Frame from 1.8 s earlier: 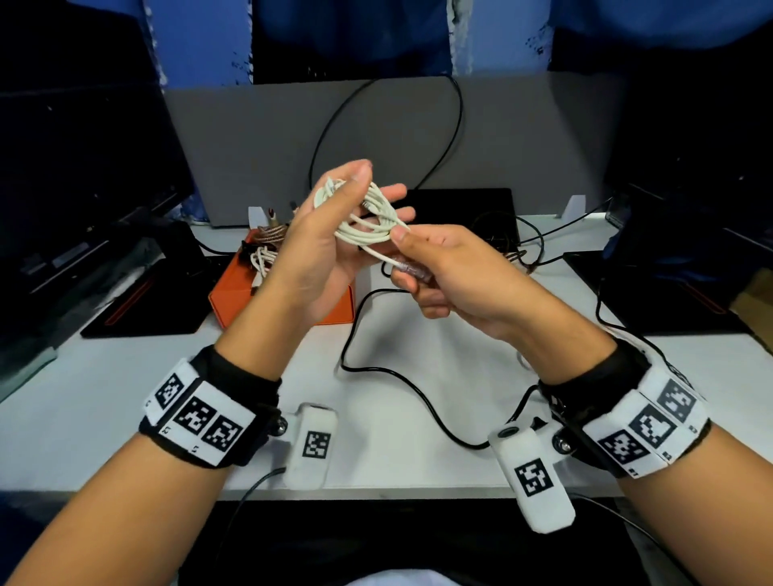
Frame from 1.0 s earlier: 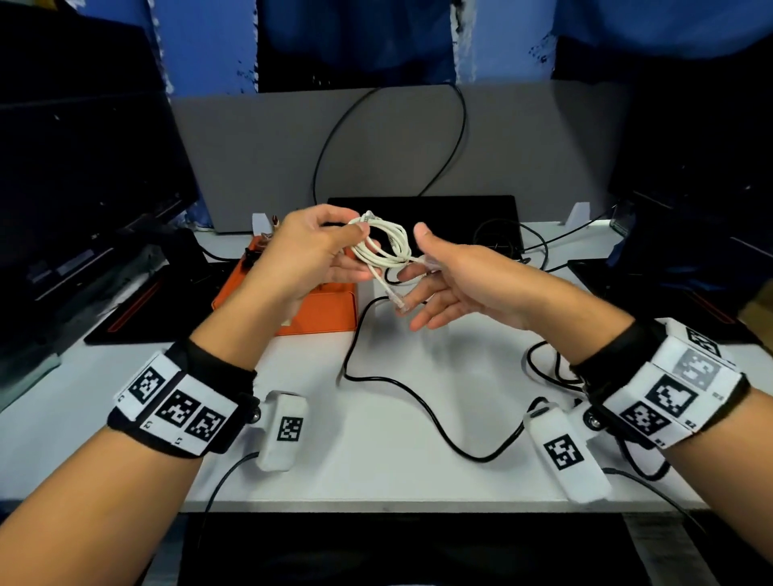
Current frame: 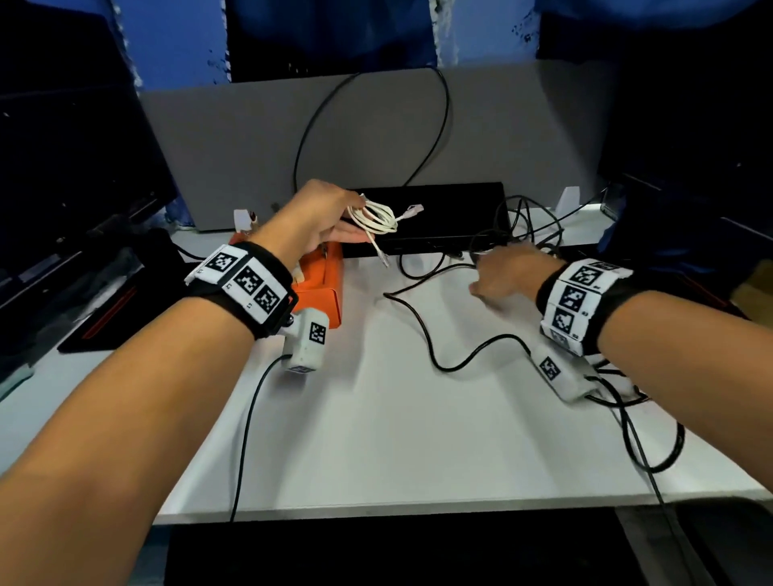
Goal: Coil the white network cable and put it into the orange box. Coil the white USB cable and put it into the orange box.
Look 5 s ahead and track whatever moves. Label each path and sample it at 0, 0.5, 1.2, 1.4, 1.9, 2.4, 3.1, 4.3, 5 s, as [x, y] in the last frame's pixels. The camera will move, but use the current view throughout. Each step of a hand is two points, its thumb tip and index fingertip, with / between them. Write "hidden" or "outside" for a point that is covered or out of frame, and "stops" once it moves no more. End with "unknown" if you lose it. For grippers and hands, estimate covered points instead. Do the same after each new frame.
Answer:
white network cable: [376, 219] [385, 238] [402, 267] [396, 268] [376, 271] [405, 249] [419, 208] [414, 201] [401, 201]
left hand: [365, 210]/[363, 211] [378, 224]/[381, 230] [391, 280]/[384, 271] [384, 271]/[369, 267] [364, 273]/[354, 272] [386, 251]/[382, 250] [403, 192]/[398, 167] [403, 157]/[395, 179] [394, 154]/[387, 178]
right hand: [472, 281]/[487, 267] [462, 287]/[474, 269] [438, 300]/[478, 297] [418, 362]/[470, 348] [415, 301]/[453, 305] [426, 231]/[443, 257] [428, 202]/[419, 212] [448, 145]/[409, 199] [413, 178]/[401, 206]

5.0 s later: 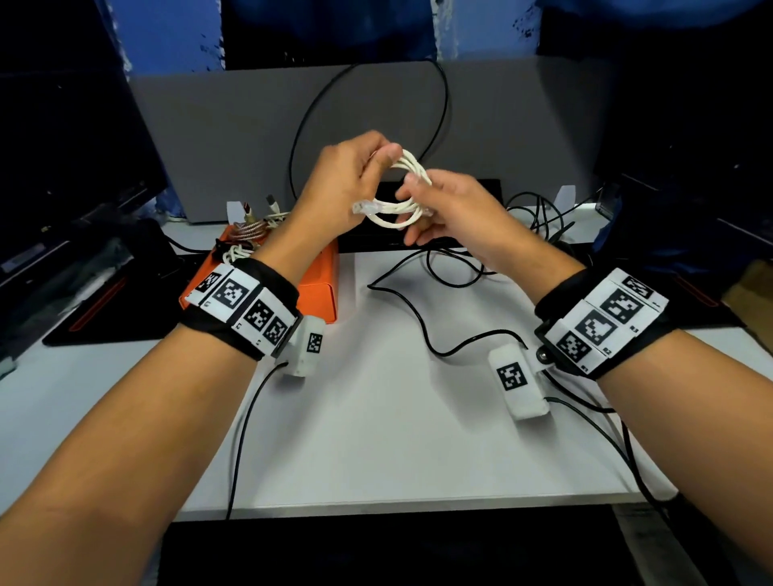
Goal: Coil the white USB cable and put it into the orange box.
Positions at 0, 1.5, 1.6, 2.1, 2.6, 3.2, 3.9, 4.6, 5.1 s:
white network cable: [400, 196] [415, 193] [412, 190] [398, 192] [395, 203] [396, 209] [405, 198] [399, 223] [369, 249]
left hand: [394, 147]/[386, 172] [380, 196]/[383, 184] [385, 202]/[392, 194] [378, 175]/[385, 160] [369, 182]/[376, 185] [387, 180]/[384, 183] [396, 170]/[396, 174] [394, 199]/[393, 192] [360, 234]/[355, 242]
right hand: [413, 172]/[400, 200] [435, 185]/[422, 198] [431, 181]/[417, 193] [414, 186]/[403, 199] [389, 196]/[386, 196] [407, 203]/[395, 204] [418, 185]/[404, 197] [412, 212]/[416, 205] [409, 324]/[418, 320]

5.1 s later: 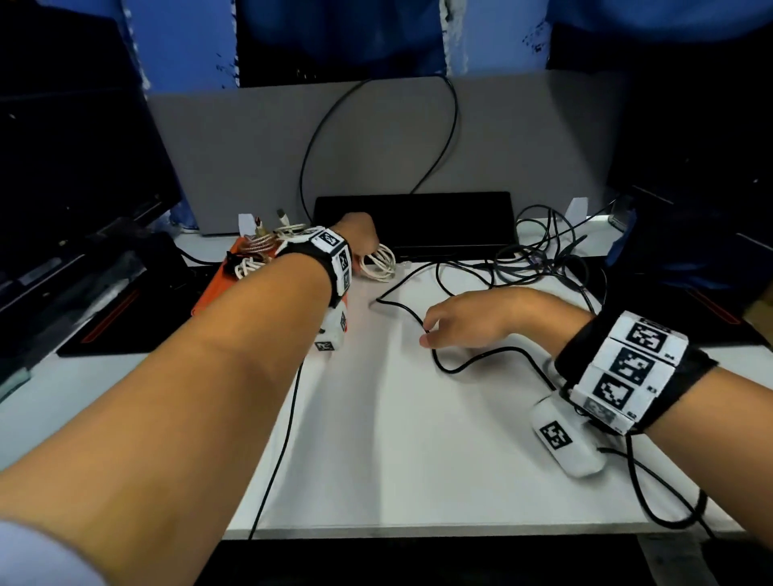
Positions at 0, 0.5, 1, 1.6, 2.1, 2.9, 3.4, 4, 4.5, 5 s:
white network cable: [378, 262] [378, 259] [381, 270] [375, 138] [396, 232] [407, 253] [463, 238] [441, 263] [452, 247] [409, 260]
left hand: [369, 246]/[364, 255] [362, 229]/[361, 243] [385, 255]/[374, 251] [301, 146]/[306, 158] [405, 172]/[397, 188] [353, 136]/[377, 130] [325, 107]/[343, 130] [397, 173]/[417, 206] [376, 150]/[389, 167] [341, 90]/[369, 96]
right hand: [418, 339]/[426, 334] [420, 353]/[431, 349] [423, 291]/[433, 299] [504, 248]/[492, 273] [415, 189]/[409, 154] [388, 232]/[381, 231] [445, 133]/[442, 150] [420, 194]/[413, 217] [451, 94]/[436, 110] [391, 265]/[413, 285]

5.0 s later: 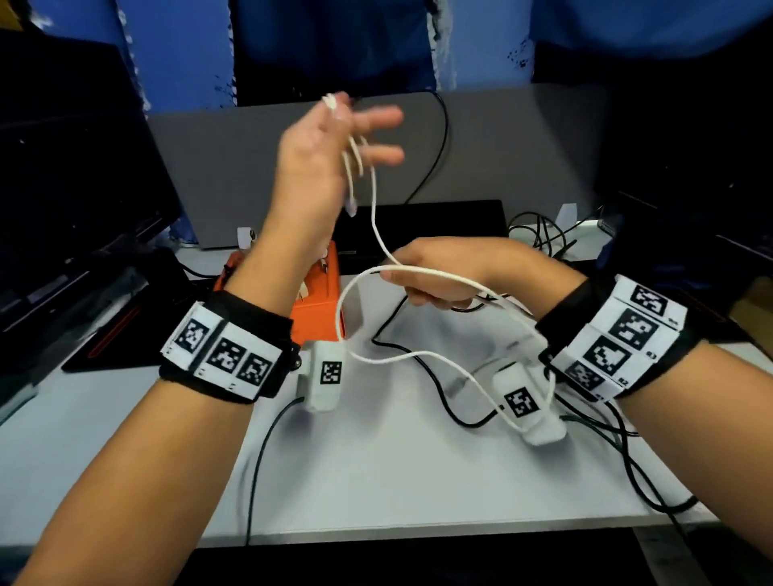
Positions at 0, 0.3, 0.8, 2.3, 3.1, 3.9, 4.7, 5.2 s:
white network cable: [405, 269] [444, 239] [461, 238] [480, 276] [468, 211] [366, 204] [382, 199] [392, 210]
left hand: [336, 112]/[363, 116] [403, 220]/[389, 245] [340, 175]/[356, 193] [393, 201]/[377, 216] [352, 193]/[360, 207] [343, 143]/[357, 158] [352, 143]/[368, 148] [398, 210]/[404, 236]
right hand: [388, 274]/[409, 293] [413, 261]/[419, 274] [467, 230]/[473, 198] [393, 234]/[387, 269] [478, 267]/[488, 270] [401, 133]/[373, 109] [399, 187]/[397, 214] [402, 215]/[424, 233]

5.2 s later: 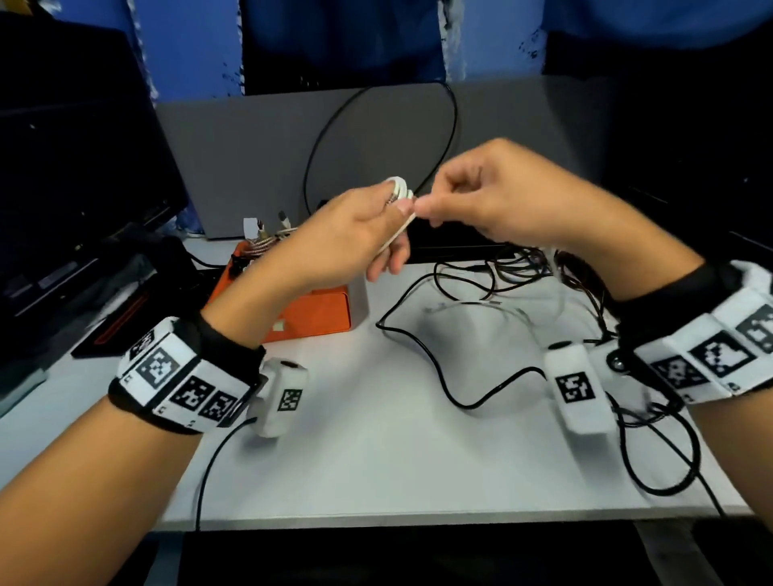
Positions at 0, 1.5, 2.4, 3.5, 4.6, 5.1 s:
white network cable: [402, 199] [400, 202] [377, 171] [419, 223] [441, 199] [437, 202]
left hand: [409, 200]/[413, 226] [394, 163]/[398, 192] [402, 175]/[395, 198] [403, 235]/[409, 221] [360, 203]/[370, 195] [429, 221]/[433, 218]
right hand: [413, 204]/[434, 224] [421, 126]/[420, 164] [403, 213]/[416, 225] [442, 176]/[447, 217] [464, 149]/[465, 192] [451, 167]/[459, 203]

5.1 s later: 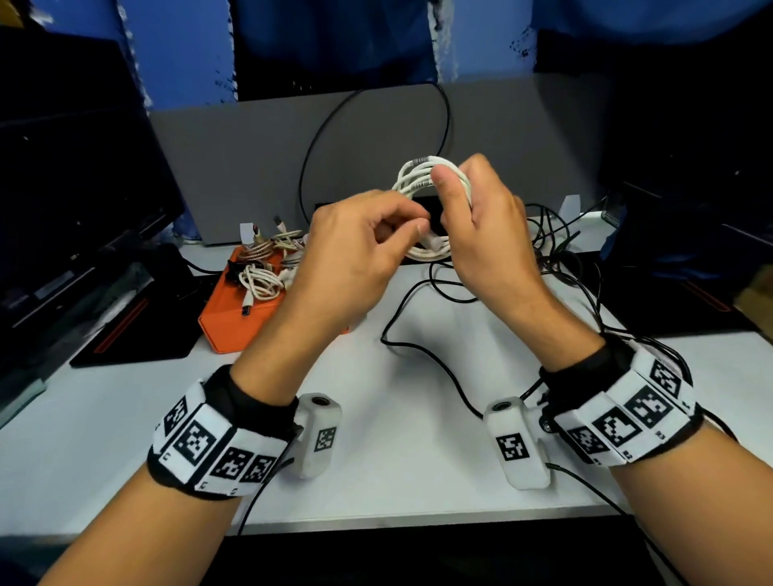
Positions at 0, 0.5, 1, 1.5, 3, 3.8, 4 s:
white network cable: [429, 203] [416, 229] [433, 234] [430, 235] [431, 202] [414, 207] [433, 201]
left hand: [422, 222]/[425, 219] [379, 190]/[388, 200] [392, 203]/[394, 212] [405, 180]/[402, 183] [433, 214]/[407, 155] [392, 189]/[382, 207] [403, 186]/[404, 208]
right hand: [442, 168]/[451, 204] [423, 189]/[444, 222] [434, 197]/[464, 224] [430, 197]/[455, 226] [470, 171]/[454, 206] [465, 197]/[450, 195] [459, 188]/[447, 182]

